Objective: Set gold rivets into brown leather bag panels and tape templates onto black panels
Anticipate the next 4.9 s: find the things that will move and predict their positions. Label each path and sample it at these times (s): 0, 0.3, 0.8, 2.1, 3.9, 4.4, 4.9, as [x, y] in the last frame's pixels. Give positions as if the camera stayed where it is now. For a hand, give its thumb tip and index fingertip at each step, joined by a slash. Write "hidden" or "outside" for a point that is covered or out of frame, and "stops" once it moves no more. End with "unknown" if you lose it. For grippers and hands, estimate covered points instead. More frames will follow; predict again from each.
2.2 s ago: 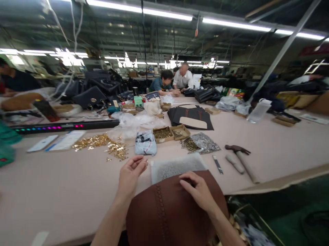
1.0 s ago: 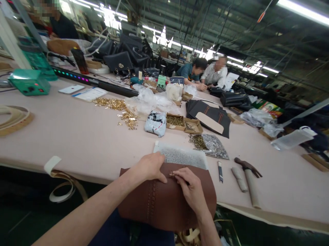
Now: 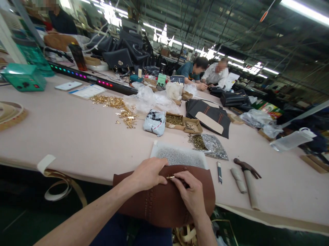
brown leather panel with black backing: [166, 197] [165, 197] [165, 197] [139, 127] [123, 145] [118, 147] [112, 149]
left hand: [166, 183]/[166, 171] [167, 182]/[168, 171] [168, 178]/[168, 170] [120, 129]/[128, 131] unknown
right hand: [175, 178]/[173, 178] [175, 178]/[172, 181] [175, 175]/[175, 175] [143, 137]/[141, 134] [161, 134]/[160, 130] [160, 118]/[156, 118] [151, 118]/[151, 120]

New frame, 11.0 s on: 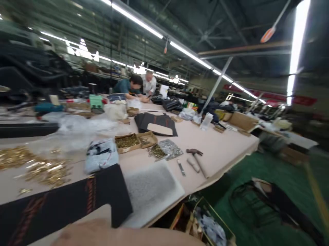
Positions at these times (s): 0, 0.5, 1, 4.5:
short gray tapered tool: [193, 165] [192, 155] [180, 162] [185, 160]

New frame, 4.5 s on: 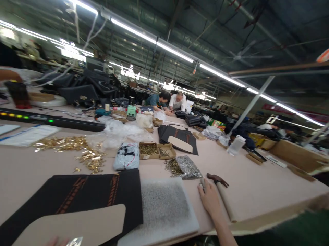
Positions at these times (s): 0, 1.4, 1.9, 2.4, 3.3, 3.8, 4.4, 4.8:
small piece of white tape: hidden hidden hidden hidden outside outside [65, 243] outside

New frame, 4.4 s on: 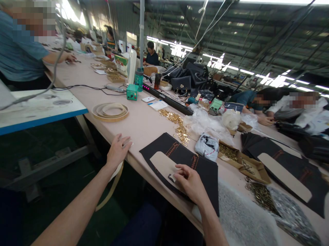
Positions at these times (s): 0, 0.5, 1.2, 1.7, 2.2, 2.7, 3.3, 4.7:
brown leather panel with black backing: [181, 171] [181, 171] [181, 171] [181, 171] [184, 174] [168, 180] [172, 180] [166, 190]
gold dragonfly ornament: hidden hidden hidden hidden hidden [180, 175] [179, 157] [175, 163]
small piece of white tape: [176, 174] [170, 178] [169, 178] [172, 180] [170, 181] hidden hidden hidden
left hand: [131, 142]/[129, 138] [162, 177]/[166, 171] [166, 186]/[172, 176] [170, 189]/[172, 176] [160, 190]/[167, 177] [136, 149]/[129, 130] [132, 148]/[132, 139] [167, 161]/[173, 161]
right hand: [174, 174]/[174, 167] [173, 175]/[172, 170] [172, 176]/[172, 171] [176, 181]/[174, 170] [182, 206]/[182, 178] [207, 196]/[198, 186] [203, 177]/[202, 177] [182, 163]/[180, 164]

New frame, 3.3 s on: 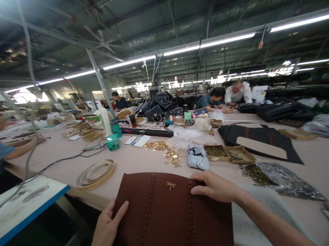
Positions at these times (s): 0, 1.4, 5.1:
brown leather panel with black backing: [172, 212] [178, 227] hidden
gold dragonfly ornament: [171, 185] [176, 192] hidden
left hand: [128, 203]/[126, 193] [169, 194]/[174, 191] unknown
right hand: [192, 193]/[193, 193] [181, 187]/[181, 190] [266, 172]/[260, 171]

